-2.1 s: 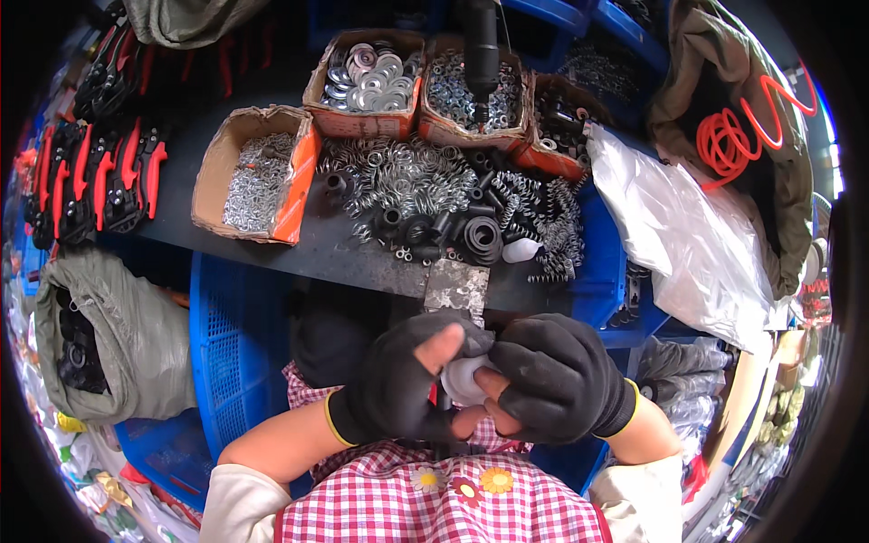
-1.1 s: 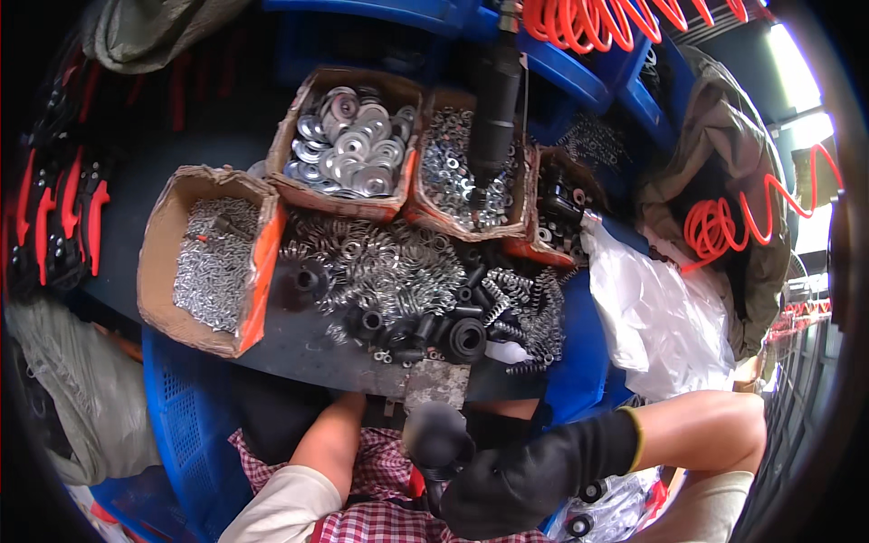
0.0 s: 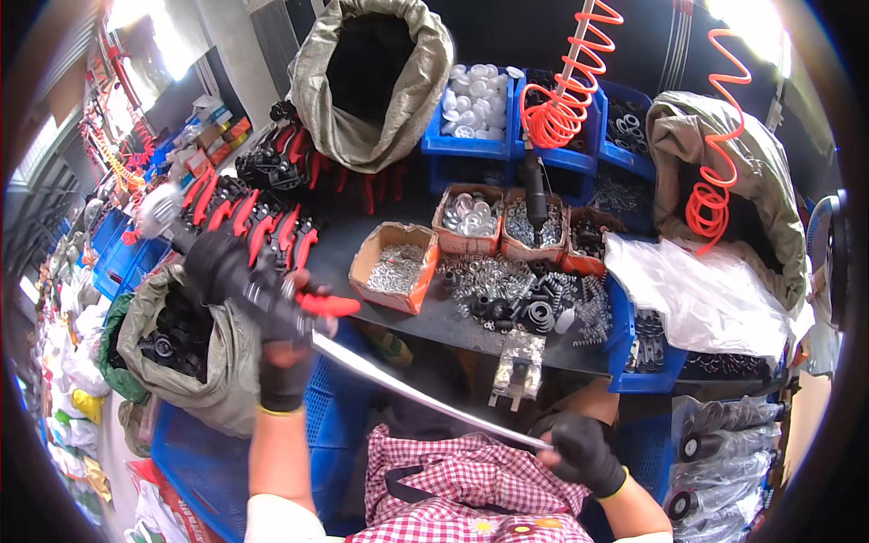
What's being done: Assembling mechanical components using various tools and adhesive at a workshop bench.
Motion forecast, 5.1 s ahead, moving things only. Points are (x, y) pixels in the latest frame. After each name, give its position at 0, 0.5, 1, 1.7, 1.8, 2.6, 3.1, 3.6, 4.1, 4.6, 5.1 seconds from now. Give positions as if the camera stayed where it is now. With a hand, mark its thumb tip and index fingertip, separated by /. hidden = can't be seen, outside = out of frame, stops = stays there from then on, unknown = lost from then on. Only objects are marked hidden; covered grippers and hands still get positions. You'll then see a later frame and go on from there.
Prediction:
caulking gun frame with red handle and plunger rod: (272, 301) (338, 271) (583, 224) (506, 203) (474, 202) (549, 286) (553, 312) (546, 321) (530, 322) (502, 374) (503, 362)
black plastic housing half: hidden hidden hidden (413, 165) (447, 222) (529, 306) (529, 334) (521, 343) (494, 331) (482, 374) (486, 368)
left hand: (303, 315)/(310, 292) (388, 272)/(377, 262) (382, 121)/(385, 135) (399, 173)/(395, 173) (430, 213)/(429, 207) (515, 344)/(545, 305) (536, 337)/(527, 308) (561, 358)/(550, 323) (508, 348)/(523, 331) (492, 382)/(500, 368) (481, 357)/(503, 356)
right hand: (531, 457)/(540, 449) (518, 438)/(515, 440) (510, 248)/(496, 192) (504, 213)/(526, 181) (470, 213)/(499, 169) (546, 290)/(578, 242) (549, 322)/(577, 287) (552, 324)/(575, 278) (595, 325)/(597, 280) (742, 217)/(742, 204) (604, 342)/(602, 331)

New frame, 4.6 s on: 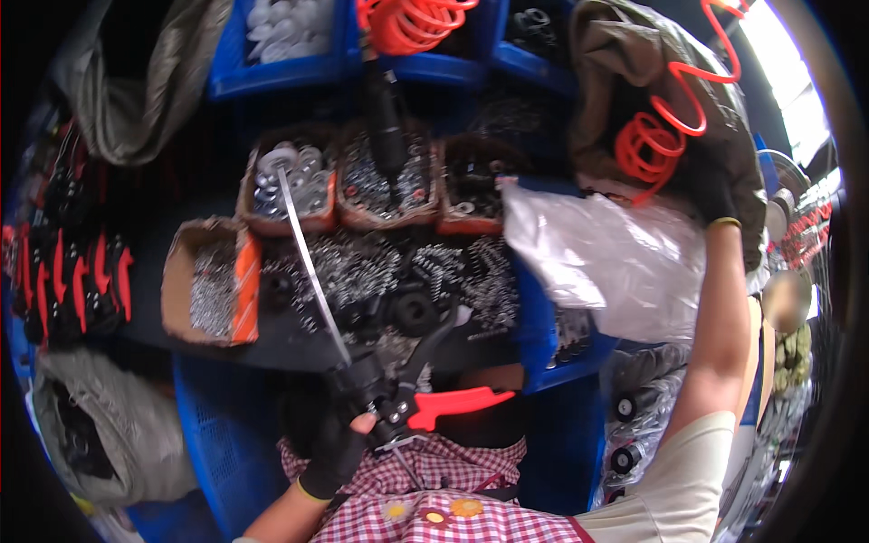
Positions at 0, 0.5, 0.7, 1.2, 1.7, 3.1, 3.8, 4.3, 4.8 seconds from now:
caulking gun frame with red handle and plunger rod: (380, 400) (375, 399) (379, 397) (386, 388) (379, 397) (355, 406) (355, 406) (373, 392) (381, 393)
black plastic housing half: hidden (467, 382) (382, 410) (389, 400) (382, 412) (358, 423) (358, 423) (378, 408) (389, 412)
black pneumatic screwdriver: (384, 119) (384, 119) (384, 119) (384, 119) (405, 108) (416, 528) (407, 485) (381, 460) (443, 456)
left hand: (370, 418)/(375, 391) (344, 416)/(373, 382) (332, 443)/(352, 375) (396, 410)/(340, 361) (359, 400)/(311, 358) (302, 406)/(311, 393) (338, 414)/(309, 361) (388, 413)/(368, 370) (237, 308)/(239, 304)
right hand: (676, 154)/(675, 138) (513, 385)/(506, 360) (409, 416)/(396, 403) (406, 281)/(424, 268) (386, 118)/(401, 100) outside/(449, 522) (396, 518)/(424, 418) (390, 510)/(382, 427) (426, 495)/(492, 378)

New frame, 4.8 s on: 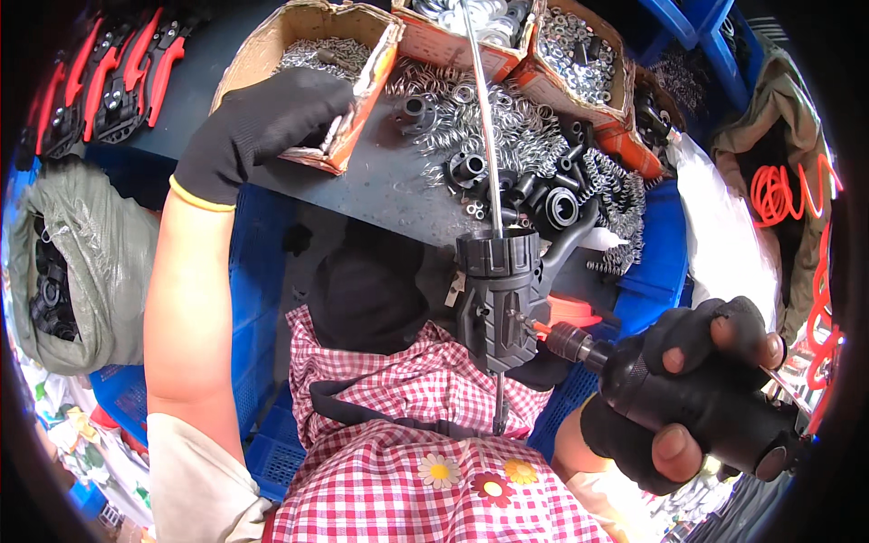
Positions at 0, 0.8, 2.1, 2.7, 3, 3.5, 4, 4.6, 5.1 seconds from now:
caulking gun frame with red handle and plunger rod: (505, 293) (505, 293) (505, 293) (505, 293) (505, 293) (505, 293) (505, 299) (505, 268) (476, 342)
black plastic housing half: (504, 319) (504, 319) (504, 319) (504, 319) (504, 319) (504, 319) (513, 324) (507, 297) (475, 365)
black pneumatic screwdriver: (686, 400) (694, 439) (723, 367) (700, 334) (701, 359) (667, 495) (668, 503) (630, 481) (725, 62)
left hand: (345, 119)/(342, 117) (462, 242)/(483, 242) (504, 232)/(491, 169) (319, 113)/(307, 113) (310, 92)/(300, 91) (496, 356)/(500, 354) (510, 382)/(509, 355) (515, 306)/(500, 268) (477, 414)/(463, 314)
right hand: (655, 449)/(769, 323) (672, 495)/(772, 376) (712, 410)/(782, 297) (630, 333)/(729, 251) (662, 347)/(751, 264) (637, 511)/(755, 448) (634, 530)/(748, 448) (563, 463)/(665, 416) (693, 35)/(710, 31)

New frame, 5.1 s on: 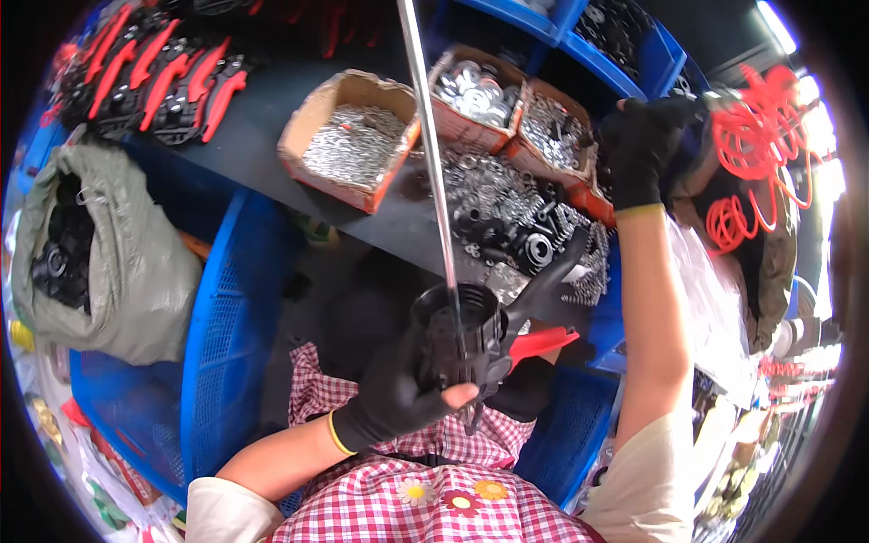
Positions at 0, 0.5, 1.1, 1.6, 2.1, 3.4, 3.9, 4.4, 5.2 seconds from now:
caulking gun frame with red handle and plunger rod: (468, 350) (390, 384) (439, 313) (431, 519) (361, 521) (496, 472) (544, 442) (504, 473) (690, 332)
black plastic housing half: (468, 369) (395, 420) (450, 336) (426, 528) (367, 532) (488, 481) (531, 466) (591, 439) (714, 347)
black pneumatic screwdriver: (659, 115) hidden hidden hidden hidden (593, 115) stops
black barrel tube: hidden hidden hidden hidden hidden outside hidden (819, 288) (603, 499)
left hand: (475, 393)/(460, 315) (378, 527)/(301, 439) (285, 509)/(290, 503) (289, 488)/(292, 483) (283, 513)/(281, 509) (542, 517)/(530, 436) (643, 503)/(611, 399) (596, 527)/(604, 458) (689, 498)/(685, 393)
right hand: (633, 100)/(648, 93) (371, 481)/(376, 398) (481, 436)/(439, 376) outside/(383, 518) outside/(300, 534) (500, 500)/(558, 509) (547, 493)/(616, 494) (573, 506)/(619, 505) (582, 516)/(550, 463)

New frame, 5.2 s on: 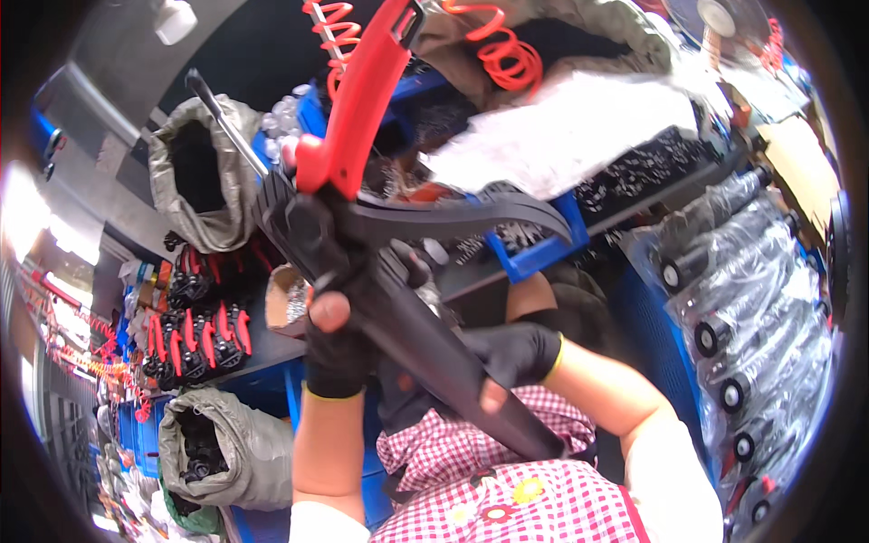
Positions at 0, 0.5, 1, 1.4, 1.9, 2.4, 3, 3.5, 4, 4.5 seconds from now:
caulking gun frame with red handle and plunger rod: (319, 238) (331, 193) (373, 203) (353, 227) (331, 188) (295, 190) (268, 176) (262, 190) (200, 206) (431, 376)
black plastic housing half: (306, 233) (317, 181) hidden hidden hidden hidden hidden hidden (187, 208) (429, 374)
black barrel tube: (455, 373) (453, 343) (459, 337) (455, 360) (457, 321) (475, 300) (434, 267) (428, 273) (392, 293) (446, 426)
black ribbed end cap: hidden hidden hidden hidden (588, 341) (611, 345) (585, 334) (576, 331) (545, 342) hidden
left hand: (335, 306)/(391, 244) (327, 244)/(364, 203) (347, 241)/(380, 216) (329, 248)/(361, 227) (318, 195)/(346, 192) (281, 195)/(313, 194) (258, 169)/(289, 177) (248, 184)/(280, 185) (218, 235)/(253, 194) (376, 436)/(419, 353)
right hand: (466, 404)/(404, 369) (524, 446)/(502, 407) (583, 356)/(585, 352) (566, 335)/(566, 333) (598, 343)/(595, 335) (583, 378)/(616, 326) (556, 359)/(569, 317) (560, 334)/(571, 309) (566, 332)/(544, 320) (498, 429)/(439, 403)

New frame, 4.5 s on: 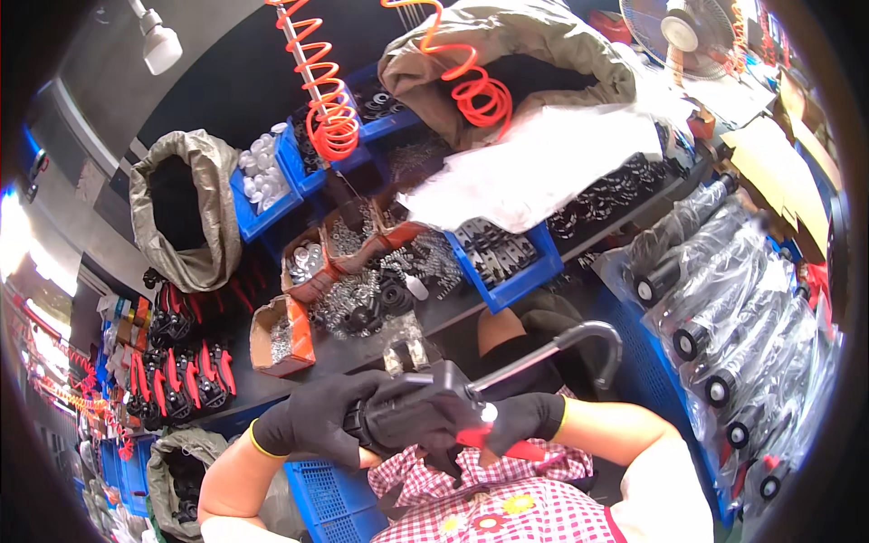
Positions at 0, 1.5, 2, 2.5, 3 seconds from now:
caulking gun frame with red handle and plunger rod: (421, 410) (701, 229) (530, 378) (501, 285) (600, 140)
black plastic housing half: (421, 407) (706, 222) (518, 396) (491, 286) hidden
black barrel tube: (441, 455) (621, 356) (616, 374) (610, 395) (603, 417)
black ribbed end cap: hidden (582, 383) (590, 405) (599, 429) (608, 455)
clear plastic bag: hidden (518, 173) (540, 123) (570, 136) (660, 146)
left hand: (378, 470)/(408, 389) (397, 210)/(403, 195) (465, 127)/(457, 105) (429, 113)/(435, 120) (588, 319)/(575, 279)
right hand: (491, 452)/(430, 435) (643, 328)/(656, 276) (550, 411)/(544, 354) (535, 374)/(522, 302) (652, 215)/(639, 191)

